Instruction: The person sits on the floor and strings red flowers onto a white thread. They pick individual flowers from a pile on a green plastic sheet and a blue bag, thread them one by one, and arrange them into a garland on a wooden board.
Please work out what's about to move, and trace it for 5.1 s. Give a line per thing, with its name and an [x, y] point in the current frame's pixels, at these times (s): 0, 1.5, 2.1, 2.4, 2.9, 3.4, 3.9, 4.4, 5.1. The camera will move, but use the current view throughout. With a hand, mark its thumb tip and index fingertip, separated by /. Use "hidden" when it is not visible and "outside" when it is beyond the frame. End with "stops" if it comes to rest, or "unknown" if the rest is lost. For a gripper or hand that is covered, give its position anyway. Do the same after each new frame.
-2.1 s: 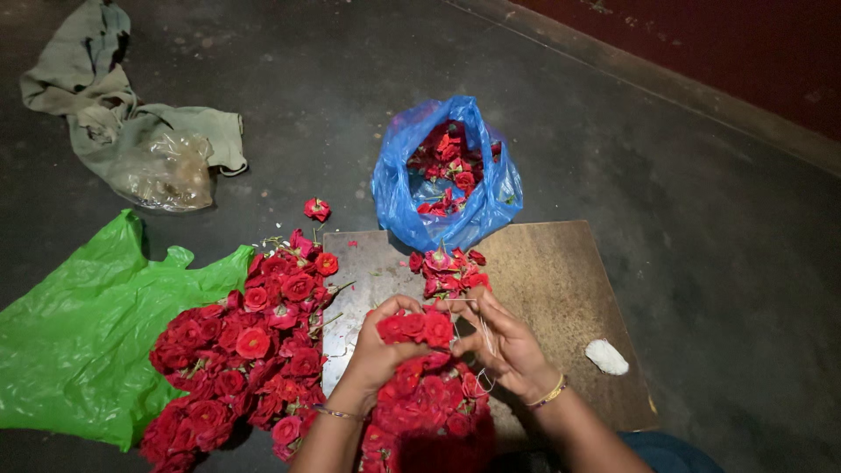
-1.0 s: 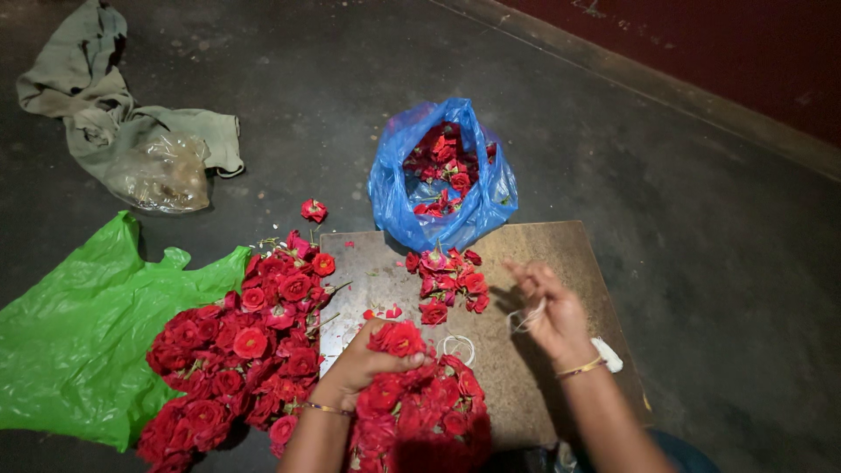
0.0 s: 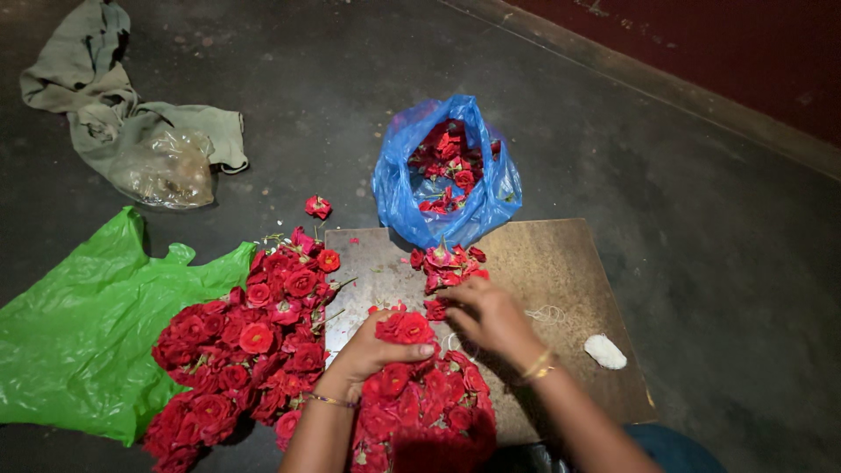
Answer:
pink rose: hidden [449, 273] [452, 268] [441, 274] [415, 305] [395, 293] [386, 290] [412, 300] [420, 305]
red rose: hidden hidden hidden hidden hidden hidden [436, 277] [456, 320] [454, 336]
left hand: [428, 352]/[425, 336] [433, 353]/[421, 342] [420, 321]/[415, 319] [414, 313]/[412, 301] [417, 324]/[411, 313] [400, 310]/[402, 300] [391, 305]/[395, 296] [413, 322]/[421, 306] [422, 325]/[429, 310]
right hand: [451, 316]/[445, 298] [455, 275]/[448, 258] [455, 282]/[455, 257] [453, 276]/[448, 264] [420, 294]/[424, 292] [418, 313]/[412, 276] [437, 300]/[429, 259] [461, 328]/[449, 305] [464, 337]/[451, 327]

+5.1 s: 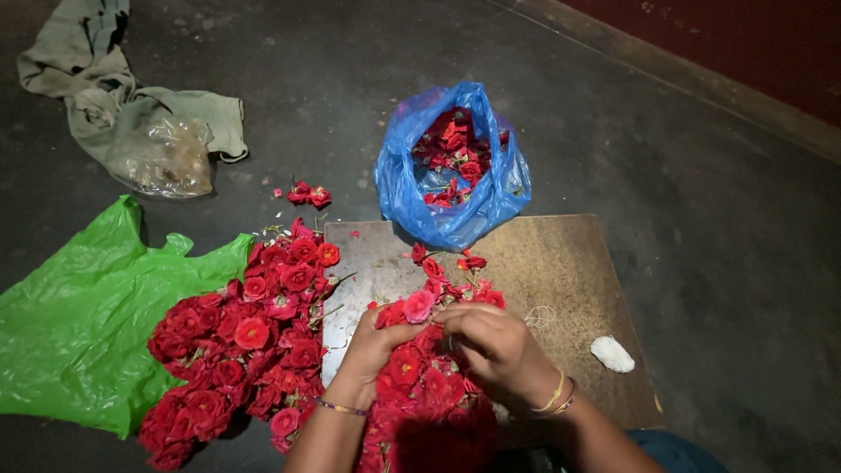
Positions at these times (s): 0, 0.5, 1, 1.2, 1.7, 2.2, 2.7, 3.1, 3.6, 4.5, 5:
white thread: [536, 319] [532, 316] [471, 339] [468, 337] [449, 322] [467, 320] [466, 332] [466, 341] [472, 317] [486, 314] [464, 314]
pink rose: [419, 305] [429, 321] [431, 317] [423, 313] [421, 326] [427, 316] [415, 316] [433, 335] [434, 320] [450, 336] [448, 327]
left hand: [421, 325]/[429, 311] [423, 342]/[431, 323] [427, 332]/[429, 321] [422, 327]/[424, 310] [429, 345]/[441, 325] [430, 334]/[429, 314] [421, 337]/[429, 315] [423, 355]/[444, 334] [425, 343]/[430, 314] [433, 356]/[427, 343] [436, 344]/[433, 330]
right hand: [464, 340]/[451, 330] [464, 315]/[441, 318] [485, 313]/[489, 331] [486, 324]/[492, 341] [449, 324]/[443, 338] [482, 309]/[485, 326] [451, 346]/[447, 356] [457, 316]/[458, 332] [500, 284]/[497, 301] [494, 294]/[476, 301] [475, 309]/[463, 312]

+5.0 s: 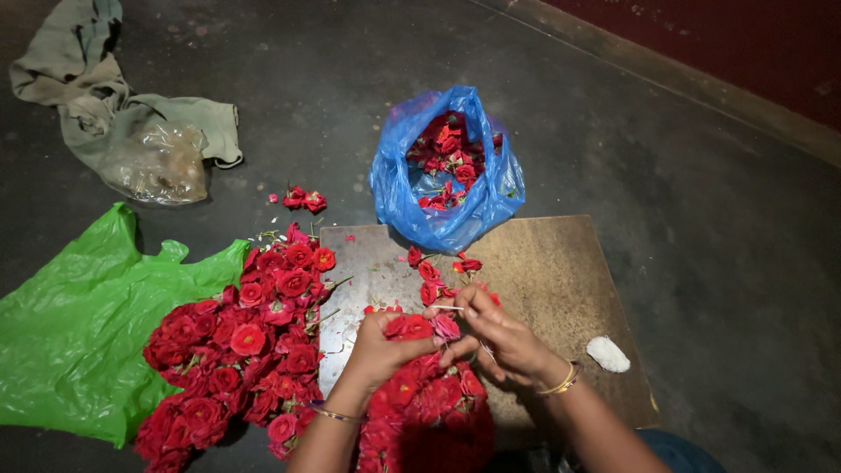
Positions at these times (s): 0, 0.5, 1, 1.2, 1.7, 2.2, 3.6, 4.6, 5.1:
white thread: [460, 313] [478, 307] [472, 299] [453, 299] [511, 271] [514, 307] hidden [532, 313] [527, 311]
pink rose: [445, 326] [441, 327] [428, 326] [417, 340] [399, 331] [403, 340] [399, 316] [399, 317] [392, 313]
red rose: hidden hidden hidden hidden [428, 293] [428, 293] [420, 308] [417, 304] [413, 303]
small pink rosebud: hidden hidden hidden hidden [446, 310] [446, 310] [448, 311] [445, 318] [433, 328]
left hand: [433, 343]/[430, 329] [438, 344]/[425, 315] [428, 356]/[439, 328] [430, 383]/[439, 353] [421, 345]/[425, 339] [420, 357]/[415, 339] [416, 333]/[422, 317] [417, 331]/[420, 315] [413, 327]/[417, 312]
right hand: [472, 307]/[460, 311] [487, 294]/[474, 295] [480, 292]/[469, 292] [469, 296]/[462, 296] [545, 257]/[544, 257] [537, 284]/[536, 279] [465, 298]/[450, 289] [451, 320]/[439, 304] [452, 329]/[430, 318]

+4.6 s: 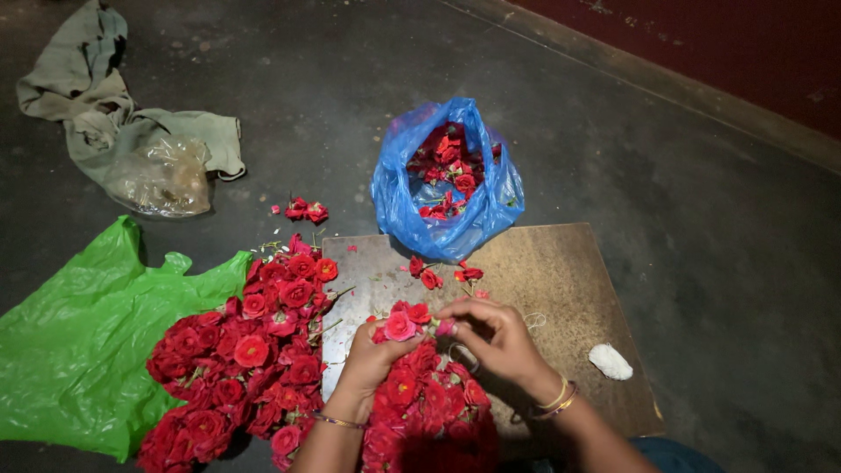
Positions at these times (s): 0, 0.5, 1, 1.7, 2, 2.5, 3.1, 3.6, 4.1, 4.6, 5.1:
white thread: [532, 321] [528, 319] [448, 345] [455, 344] [458, 344] [463, 344] [456, 339] [465, 341] [458, 304] [474, 306] [452, 311]
red rose: [418, 313] [413, 312] [424, 322] [413, 315] [431, 333] [431, 321] [427, 328] [433, 330] [436, 323] [443, 338] [445, 332]
small pink rosebud: [445, 327] [434, 337] [441, 352] [440, 322] hidden hidden hidden hidden hidden hidden hidden
right hand: [452, 329]/[440, 313] [453, 338]/[430, 327] [456, 340]/[451, 359] [446, 362]/[456, 378] [443, 332]/[439, 345] [469, 325]/[476, 342] [449, 323]/[452, 340] [468, 305]/[467, 322] [466, 307]/[473, 326] [488, 298]/[475, 303] [472, 316]/[465, 318]

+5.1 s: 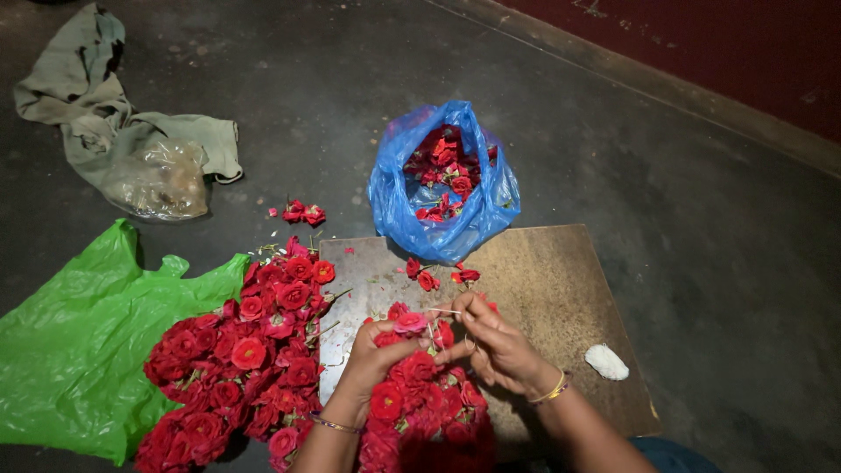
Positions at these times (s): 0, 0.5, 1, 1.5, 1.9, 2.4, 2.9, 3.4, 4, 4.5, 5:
red rose garland: [420, 402] [421, 404] [419, 407] [413, 409] [403, 399] stops
white thread: [449, 313] [464, 310] [450, 319] [505, 282] [494, 280] [479, 291] [457, 307] [439, 328] [434, 330] [445, 324] [449, 322]
pink rose: [410, 322] [410, 332] [391, 339] [387, 340] hidden hidden hidden hidden hidden hidden hidden
red rose: [443, 334] [439, 333] [420, 346] [413, 351] hidden hidden hidden hidden hidden hidden hidden
left hand: [421, 343]/[426, 328] [427, 352]/[419, 327] [408, 360]/[416, 344] [399, 361]/[409, 340] [374, 326]/[377, 311] [354, 309]/[339, 287] [426, 333]/[429, 325] [426, 334]/[429, 331] [423, 333]/[429, 331] [428, 335]/[429, 335] [425, 338]/[426, 341]
right hand: [469, 317]/[462, 319] [475, 306]/[466, 309] [482, 289]/[476, 290] [540, 266]/[538, 263] [528, 269]/[525, 268] [508, 277]/[502, 279] [494, 286]/[489, 293] [456, 324]/[456, 312] [448, 336]/[451, 328] [457, 313]/[456, 316] [463, 305]/[462, 311]

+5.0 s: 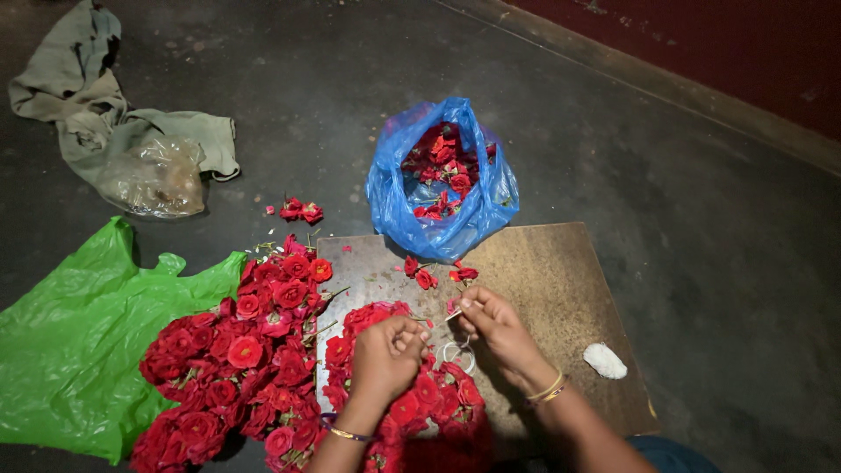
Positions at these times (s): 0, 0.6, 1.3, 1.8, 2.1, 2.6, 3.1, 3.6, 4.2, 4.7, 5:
white thread: [448, 319] [438, 311] [429, 306] [475, 289] [469, 297] [500, 292] [531, 298] [524, 299] [431, 325] [423, 320] [426, 319]
left hand: [424, 335]/[425, 338] [405, 314]/[408, 313] [370, 301]/[370, 296] [409, 319]/[406, 328] [403, 320]/[397, 336] [407, 326]/[396, 342] [399, 326]/[388, 344] [396, 321]/[392, 336] [411, 322]/[413, 330] [402, 321]/[386, 350] [398, 320]/[384, 353]
right hand: [462, 302]/[462, 309] [474, 311]/[462, 307] [495, 317]/[489, 313] [548, 256]/[543, 255] [542, 259]/[538, 257] [606, 249]/[609, 245] [682, 261]/[689, 262] [656, 267]/[655, 267] [481, 295]/[463, 275] [439, 316]/[468, 336] [450, 312]/[468, 335]

